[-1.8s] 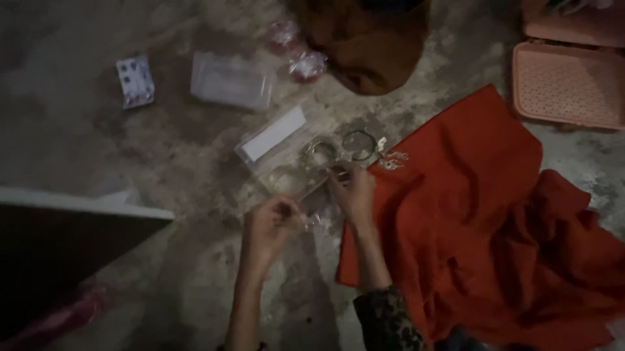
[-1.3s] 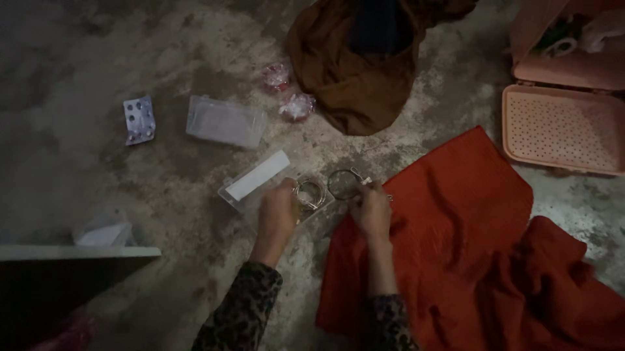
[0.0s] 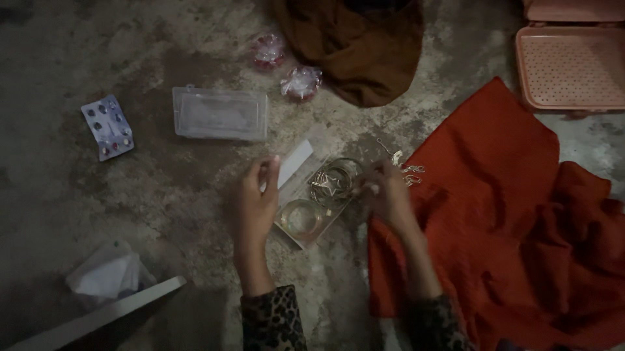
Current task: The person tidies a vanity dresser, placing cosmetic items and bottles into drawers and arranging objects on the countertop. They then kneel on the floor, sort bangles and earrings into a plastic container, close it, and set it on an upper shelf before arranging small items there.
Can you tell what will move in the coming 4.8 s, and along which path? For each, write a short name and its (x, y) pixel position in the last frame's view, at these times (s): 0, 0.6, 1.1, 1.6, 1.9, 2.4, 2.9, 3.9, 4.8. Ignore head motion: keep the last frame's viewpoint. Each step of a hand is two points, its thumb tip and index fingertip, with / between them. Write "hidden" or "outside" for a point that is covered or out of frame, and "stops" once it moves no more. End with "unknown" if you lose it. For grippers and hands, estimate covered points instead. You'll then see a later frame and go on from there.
clear plastic box with yellow label: (311, 195) (310, 199) (321, 193) (323, 199) (319, 190) (318, 189) (320, 187) (407, 105) (434, 119)
plain clear plastic box: (221, 113) (221, 113) (221, 113) (221, 113) (221, 113) (221, 113) (221, 113) (221, 113) (274, 141)
dark green bangle: (344, 177) (331, 183) hidden hidden hidden hidden hidden hidden hidden
left hand: (275, 162)/(271, 163) (280, 162)/(277, 162) (340, 197)/(305, 171) (332, 243)/(308, 184) (311, 225)/(305, 168) (304, 228)/(307, 166) (304, 229)/(308, 170) (277, 154)/(261, 136) (330, 180)/(311, 141)
right hand: (364, 191)/(358, 179) (347, 197)/(338, 193) (371, 186)/(348, 163) (358, 197)/(335, 176) (364, 192)/(338, 171) (364, 193)/(339, 170) (357, 202)/(347, 171) (421, 132)/(440, 111) (326, 145)/(331, 118)

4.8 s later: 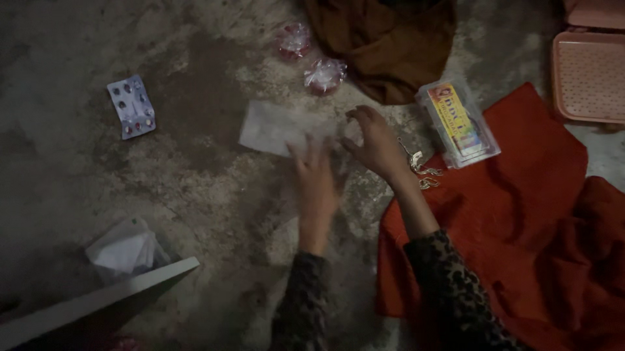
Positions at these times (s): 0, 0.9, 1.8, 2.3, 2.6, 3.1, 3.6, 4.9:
plain clear plastic box: (291, 134) (310, 150) (290, 148) (296, 157) (293, 167) (295, 162) (297, 162) (299, 153)
red bangles in plastic wrap: (325, 76) (325, 76) (325, 76) (325, 76) (326, 77) (348, 93) (299, 136) (298, 134)
red bangles in plastic wrap: (294, 40) (294, 40) (294, 40) (294, 40) (294, 40) (294, 40) (294, 40) (337, 99)
left hand: (344, 177)/(328, 136) (294, 148)/(269, 149) (318, 150)/(266, 147) (292, 166)/(266, 153) (269, 178)/(261, 163) (283, 164)/(262, 147) (288, 167)/(267, 145) (282, 164)/(265, 144)
right hand: (343, 141)/(351, 114) (326, 168)/(350, 139) (319, 181)/(327, 144) (331, 173)/(328, 156) (333, 109)/(330, 79) (337, 107)/(356, 94) (299, 154)/(304, 130) (330, 122)/(338, 111)

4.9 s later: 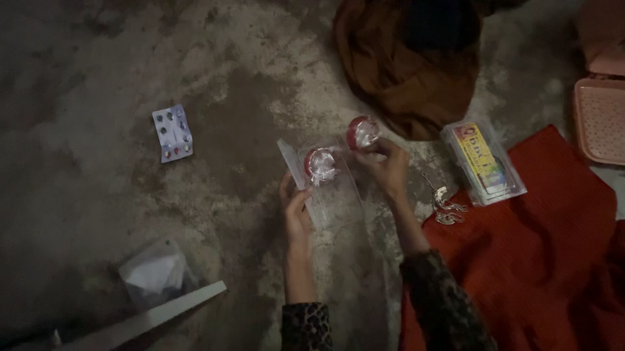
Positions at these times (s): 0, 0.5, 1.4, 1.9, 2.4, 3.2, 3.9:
plain clear plastic box: (323, 183) (322, 187) (326, 185) (333, 181) (334, 179) (357, 191) (376, 198)
red bangles in plastic wrap: (321, 165) (321, 165) (321, 165) (321, 165) (321, 165) (378, 171) (398, 181)
red bangles in plastic wrap: (363, 134) (339, 202) (340, 204) hidden hidden (331, 212) (344, 220)
left hand: (307, 193)/(291, 172) (305, 191)/(294, 173) (322, 183)/(292, 170) (375, 199)/(339, 172) (370, 203)/(344, 177) (325, 237)/(335, 194) (342, 246)/(360, 198)
right hand: (355, 154)/(363, 144) (358, 222)/(352, 209) (341, 162)/(335, 138) (394, 176)/(387, 161) (400, 185)/(392, 176) (410, 161)/(380, 146) (431, 172)/(415, 152)

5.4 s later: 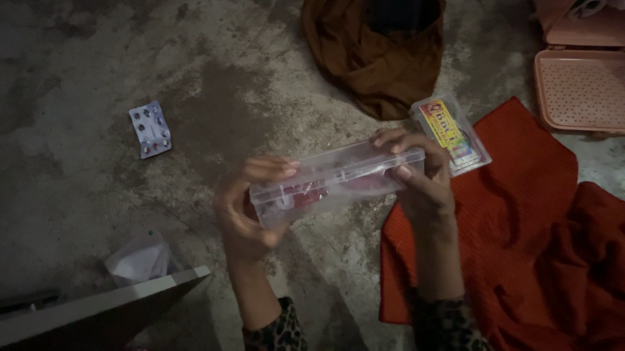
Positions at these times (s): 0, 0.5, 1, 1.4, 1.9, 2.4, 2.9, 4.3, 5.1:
clear plastic box with yellow label: (451, 133) (451, 133) (451, 133) (443, 133) (425, 123) outside hidden hidden hidden
plain clear plastic box: (337, 181) (375, 180) (471, 130) (453, 126) (437, 119) outside hidden hidden hidden
red bangles in plastic wrap: (371, 178) (402, 189) (462, 108) (447, 107) (434, 95) outside hidden hidden hidden
red bangles in plastic wrap: (301, 194) (339, 177) (486, 146) (458, 149) (442, 144) (359, 34) hidden hidden hidden
left hand: (301, 205)/(289, 177) (338, 180)/(327, 141) (367, 160)/(353, 135) (378, 159)/(369, 142) (352, 158)/(341, 144) (336, 5)/(308, 16) unknown
right hand: (399, 174)/(392, 153) (413, 199)/(414, 171) (464, 152)/(500, 137) (428, 165)/(481, 143) (414, 155)/(464, 137) (321, 77)/(390, 26) unknown

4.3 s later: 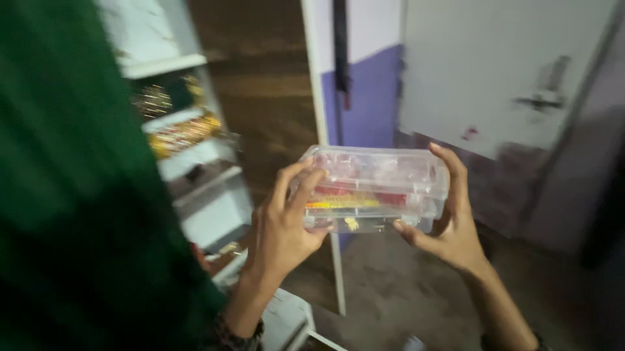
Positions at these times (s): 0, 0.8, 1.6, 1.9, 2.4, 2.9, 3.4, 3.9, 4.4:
clear plastic box with yellow label: (369, 214) (234, 152) (155, 67) (152, 72) (142, 68) (133, 62) (128, 46) (128, 46) hidden
plain clear plastic box: (376, 175) (230, 123) (153, 40) (147, 50) (140, 49) (126, 44) (120, 30) hidden hidden
green curtain: (78, 185) (78, 185) outside outside outside outside outside outside (15, 161)
left hand: (329, 224)/(323, 173) (184, 155)/(169, 105) (97, 112)/(81, 77) (105, 119)/(89, 87) (106, 125)/(92, 95) (126, 134)/(115, 109) (130, 151)/(121, 130) (117, 179)/(113, 162) (127, 177)/(128, 157)
right hand: (397, 226)/(434, 147) (262, 163)/(245, 116) (169, 60)/(135, 29) (165, 69)/(135, 36) (130, 75)/(123, 34) (125, 62)/(126, 25) (173, 108)/(168, 91) (195, 181)/(189, 171) (190, 175)/(201, 172)

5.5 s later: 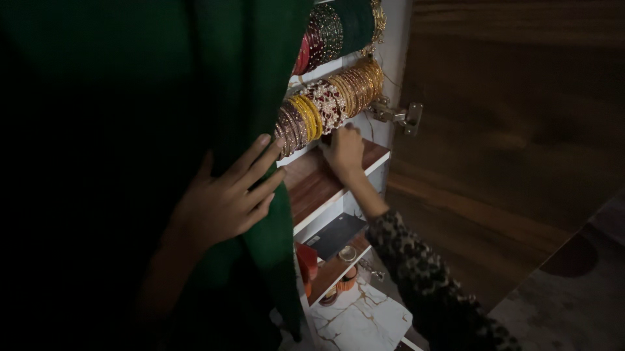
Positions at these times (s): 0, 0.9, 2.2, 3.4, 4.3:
green curtain: (156, 166) (161, 204) (201, 253) (202, 251) (210, 236)
small dark cosmetic tube: (326, 139) (342, 125) hidden hidden hidden
flat dark makeup palette box: (335, 235) (335, 235) (343, 228) (324, 222) (329, 214)
left hand: (268, 199)/(274, 173) (273, 195)/(275, 171) (327, 251)/(333, 233) (320, 250)/(310, 236) (317, 227)/(308, 222)
right hand: (322, 146)/(333, 136) (346, 138)/(358, 132) (333, 239)/(336, 239) (339, 245)/(327, 221) (326, 248)/(328, 223)

